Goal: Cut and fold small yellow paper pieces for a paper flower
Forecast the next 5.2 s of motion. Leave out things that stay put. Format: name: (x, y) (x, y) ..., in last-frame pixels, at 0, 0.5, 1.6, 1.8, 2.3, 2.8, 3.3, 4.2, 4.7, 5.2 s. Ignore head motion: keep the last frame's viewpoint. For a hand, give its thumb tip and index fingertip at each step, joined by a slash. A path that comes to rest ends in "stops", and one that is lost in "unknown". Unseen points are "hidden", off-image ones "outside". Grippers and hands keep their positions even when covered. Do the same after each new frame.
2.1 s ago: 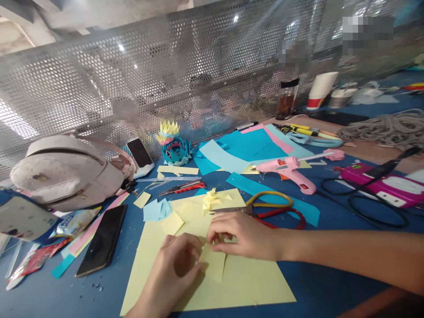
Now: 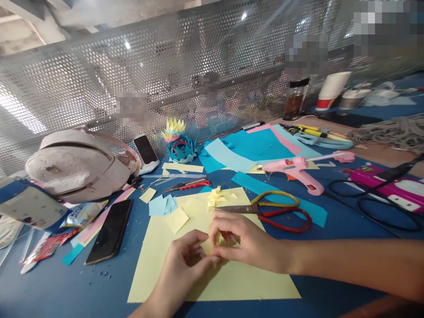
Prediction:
small yellow paper square: (212, 246) (207, 239) (208, 240) (207, 240) (207, 241) (204, 234) stops
left hand: (223, 254)/(215, 248) (207, 241)/(209, 231) (214, 243)/(216, 234) (215, 242)/(217, 235) (216, 241)/(209, 224) (205, 234)/(203, 237) (202, 230)/(202, 237) (208, 233)/(205, 240) (207, 233)/(205, 238) (199, 228)/(202, 235)
right hand: (212, 252)/(216, 247) (209, 238)/(219, 238) (212, 238)/(219, 237) (213, 238)/(219, 238) (210, 244)/(211, 233) (208, 232)/(214, 232) (209, 234)/(213, 235) (204, 236)/(211, 240) (205, 233)/(212, 239) (206, 231)/(212, 237)

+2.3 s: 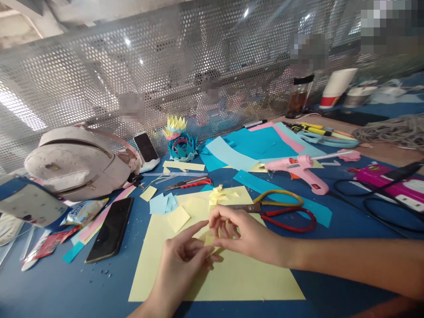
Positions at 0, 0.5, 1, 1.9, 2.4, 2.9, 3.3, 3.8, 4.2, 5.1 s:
small yellow paper square: (209, 240) (206, 233) (205, 233) (207, 235) (207, 235) (208, 234) (210, 233) (211, 234) (211, 234) (209, 228)
left hand: (219, 241)/(211, 223) (207, 234)/(205, 237) (205, 230)/(204, 236) (211, 233)/(208, 239) (210, 233)/(207, 237) (201, 227)/(204, 234) (204, 228)/(205, 237) (207, 231)/(207, 238) (210, 233)/(206, 238) (208, 228)/(202, 238)
right hand: (213, 244)/(214, 233) (211, 231)/(217, 232) (212, 234)/(215, 234) (207, 236)/(213, 240) (208, 233)/(214, 239) stops

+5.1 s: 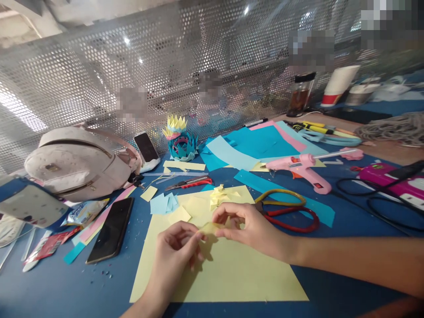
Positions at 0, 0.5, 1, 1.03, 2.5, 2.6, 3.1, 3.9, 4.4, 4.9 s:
small yellow paper square: (210, 229) (210, 238) (210, 241) (210, 241) (210, 243) (209, 243) (208, 242) (207, 243) (209, 244) (210, 246)
left hand: (209, 229)/(203, 239) (215, 236)/(214, 239) (223, 245)/(222, 247) (224, 245)/(222, 248) (222, 244)/(222, 270) (221, 242)/(221, 269) (219, 241)/(219, 267) (206, 234)/(211, 242) (203, 237)/(208, 246) (198, 260)/(215, 254)
right hand: (212, 233)/(214, 226) (211, 236)/(214, 233) (209, 242)/(217, 237) (209, 242)/(217, 237) (211, 244)/(221, 244) (211, 244)/(219, 243) (209, 240)/(217, 242) (211, 238)/(220, 239) (211, 238)/(223, 241) (214, 249)/(207, 224)

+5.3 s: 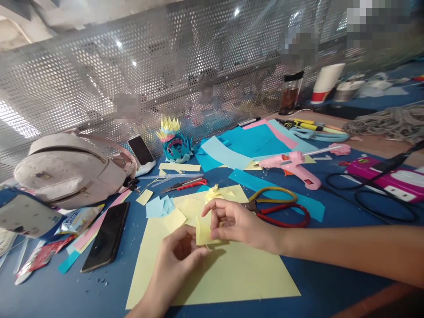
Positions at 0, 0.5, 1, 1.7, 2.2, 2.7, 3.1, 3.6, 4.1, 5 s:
small yellow paper square: (204, 231) (203, 237) (210, 245) (212, 248) (210, 246) (201, 231) (205, 233) (205, 227) (205, 227) (193, 224)
left hand: (212, 246)/(204, 242) (212, 242)/(209, 262) (216, 246)/(206, 269) (219, 252)/(200, 273) (216, 246)/(205, 264) (205, 234)/(208, 256) (208, 236)/(210, 253) (205, 233)/(206, 244) (202, 233)/(198, 248) (195, 222)/(192, 219)
right hand: (207, 237)/(203, 216) (205, 245)/(211, 236) (202, 242)/(215, 239) (202, 229)/(214, 231) (203, 234)/(214, 232) (203, 225)/(215, 227) (203, 237)/(218, 235) (204, 232)/(219, 230) (203, 233)/(221, 231) (275, 209)/(278, 199)

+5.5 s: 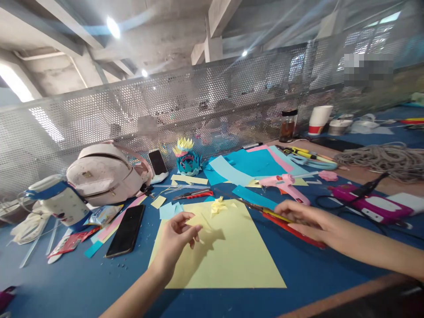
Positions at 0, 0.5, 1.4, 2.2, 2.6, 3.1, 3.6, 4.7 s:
small yellow paper square: (198, 219) (204, 209) (180, 189) stops
scissors with red and yellow handles: (268, 213) (221, 195) (220, 218) stops
left hand: (205, 223)/(196, 219) (206, 206)/(206, 207) (195, 190)/(188, 206) (200, 196)/(190, 212) stops
right hand: (281, 224)/(273, 215) (209, 216)/(221, 208) (214, 226)/(229, 231) (215, 226)/(228, 235) (215, 223)/(227, 235) (214, 224)/(229, 233) (214, 221)/(224, 234) (211, 234)/(226, 232)

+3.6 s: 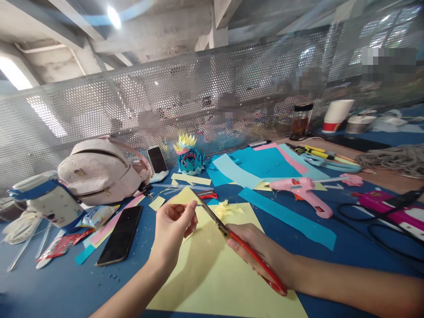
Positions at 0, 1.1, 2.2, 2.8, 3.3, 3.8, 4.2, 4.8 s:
small yellow paper square: (184, 198) (184, 198) (191, 202) (191, 202) (194, 205) (195, 205) (198, 208) (210, 271)
scissors with red and yellow handles: (228, 233) (228, 233) (229, 235) (229, 235) (229, 234) (229, 234) (229, 234) (242, 244)
left hand: (204, 201)/(191, 222) (205, 202)/(191, 221) (212, 208)/(199, 232) (209, 205)/(197, 231) (214, 208)/(201, 233) (216, 209)/(201, 233) (217, 211)/(207, 239) (215, 287)/(197, 286)
right hand: (220, 236)/(233, 250) (217, 251)/(234, 247) (225, 243)/(232, 254) (224, 245)/(231, 255) (222, 240)/(230, 252) (224, 238)/(227, 251) (222, 240)/(227, 250) (237, 262)/(254, 253)

